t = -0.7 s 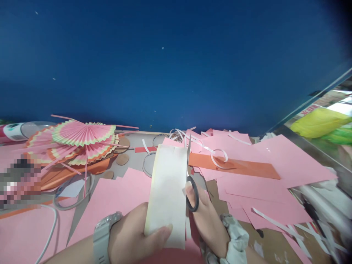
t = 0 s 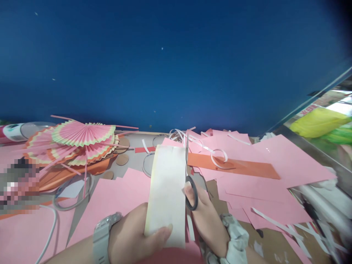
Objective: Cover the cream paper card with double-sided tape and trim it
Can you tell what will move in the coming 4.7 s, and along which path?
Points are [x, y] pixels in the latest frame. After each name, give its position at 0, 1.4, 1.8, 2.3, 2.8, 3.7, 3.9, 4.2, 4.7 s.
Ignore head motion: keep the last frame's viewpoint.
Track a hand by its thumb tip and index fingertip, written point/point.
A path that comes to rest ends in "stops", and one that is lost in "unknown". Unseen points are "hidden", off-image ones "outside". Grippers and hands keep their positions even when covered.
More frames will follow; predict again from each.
cream paper card covered with tape: [167, 194] [163, 189] [145, 174] [167, 191] [139, 167] [120, 154] stops
black-handled scissors: [188, 174] [188, 169] [198, 174] [213, 179] [230, 185] [161, 199] stops
narrow white tape strip: [190, 224] [184, 198] [174, 208] [172, 189] [171, 174] stops
left hand: [174, 226]/[188, 223] [171, 216]/[182, 211] [165, 199]/[173, 178] [168, 207]/[175, 191] [158, 190]/[166, 185] [146, 180]/[151, 180] [146, 182]/[152, 183] [147, 183]/[147, 200] [147, 183]/[147, 198]
right hand: [183, 180]/[175, 193] [185, 179]/[173, 181] [188, 189]/[174, 175] unknown

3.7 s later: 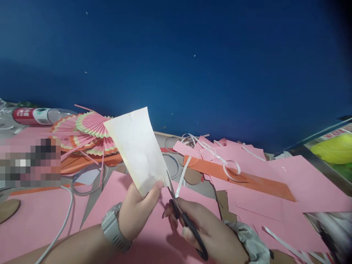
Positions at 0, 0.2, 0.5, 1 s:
left hand: [161, 179]/[164, 180] [161, 181]/[165, 182] [162, 183]/[159, 199] [162, 182]/[160, 197]

